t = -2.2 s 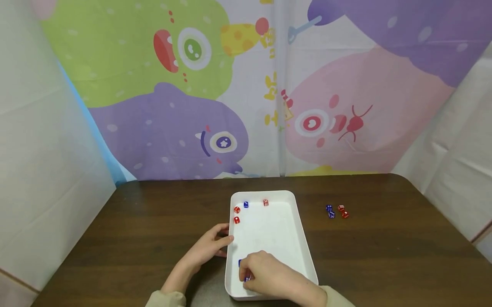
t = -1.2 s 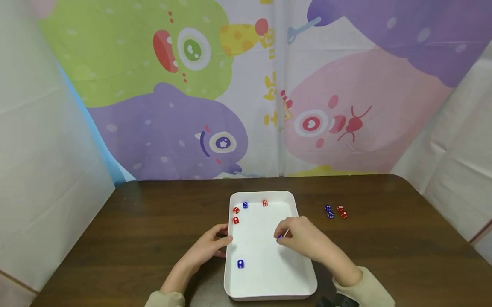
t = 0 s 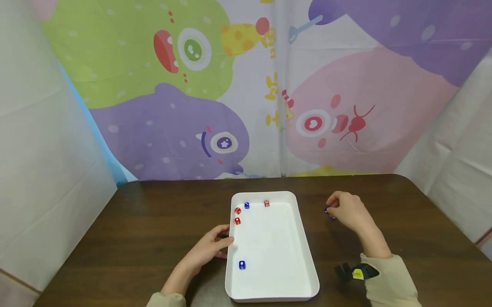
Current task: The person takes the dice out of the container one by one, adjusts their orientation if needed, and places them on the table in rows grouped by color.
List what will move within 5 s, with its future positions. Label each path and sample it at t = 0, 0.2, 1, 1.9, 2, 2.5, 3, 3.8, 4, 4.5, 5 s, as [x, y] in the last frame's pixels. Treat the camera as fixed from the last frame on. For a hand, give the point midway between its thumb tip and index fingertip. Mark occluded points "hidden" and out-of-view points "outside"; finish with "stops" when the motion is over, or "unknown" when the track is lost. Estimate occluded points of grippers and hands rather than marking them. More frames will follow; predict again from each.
blue die: [326, 211] [330, 208] [333, 218] [335, 223] stops
right hand: [321, 205] [325, 206] [331, 214] [333, 214] [335, 212] [321, 205] [286, 206] [241, 255] [238, 261] [240, 266] [245, 265]

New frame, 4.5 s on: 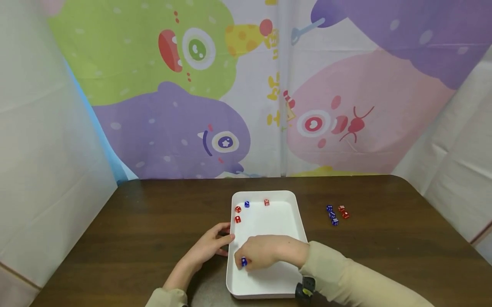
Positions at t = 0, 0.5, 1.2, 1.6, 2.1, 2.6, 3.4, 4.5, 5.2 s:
blue die: [244, 262] [248, 265] [260, 252] [273, 241] [297, 228] [313, 220] [333, 220] [337, 226] [339, 228]
right hand: [241, 263] [246, 262] [255, 251] [269, 240] [290, 225] [307, 218] [327, 218] [331, 224] [337, 217]

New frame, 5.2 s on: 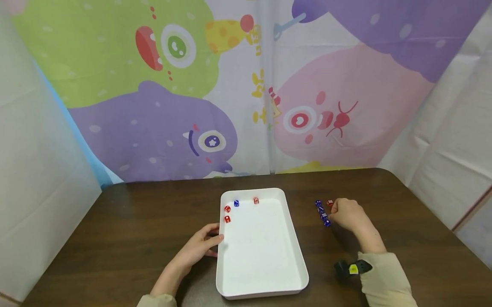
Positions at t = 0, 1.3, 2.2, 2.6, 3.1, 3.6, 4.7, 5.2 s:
red die: [256, 200] [256, 200] [256, 201] [256, 203] [259, 210] [262, 211] [291, 202] [307, 208]
right hand: [325, 213] [273, 195] [254, 202] [253, 206] [257, 210] [260, 209] [283, 200] [299, 205]

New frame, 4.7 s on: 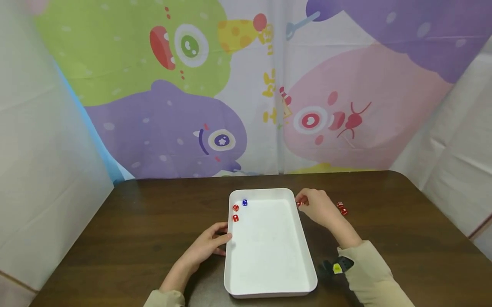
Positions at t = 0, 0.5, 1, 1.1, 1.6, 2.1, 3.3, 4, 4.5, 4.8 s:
red die: [300, 203] [317, 209] [334, 207] [338, 207] [345, 210] [347, 217] stops
right hand: [292, 201] [309, 206] [326, 204] [330, 204] [339, 209] [340, 213] [336, 206] [307, 185] [281, 185] [267, 189]

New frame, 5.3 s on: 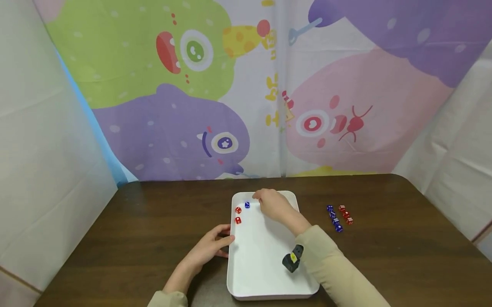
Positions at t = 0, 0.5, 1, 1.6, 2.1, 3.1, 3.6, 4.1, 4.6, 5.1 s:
blue die: [247, 205] [247, 206] [248, 209] [250, 214] [256, 209] [276, 211] [291, 209] [305, 215] [323, 217] [338, 226]
right hand: [253, 197] [245, 203] [244, 206] [248, 211] [253, 207] [271, 208] [285, 206] [298, 212] [316, 214] [332, 222]

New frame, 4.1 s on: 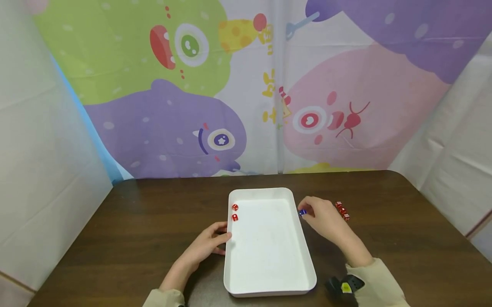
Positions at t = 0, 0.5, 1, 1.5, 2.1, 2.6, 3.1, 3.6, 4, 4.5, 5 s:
blue die: [302, 212] [320, 214] [335, 223] [339, 231] stops
right hand: [295, 209] [313, 211] [329, 219] [334, 224] [338, 221] [327, 206] [291, 193] [265, 195] [251, 201] [237, 208] [235, 213]

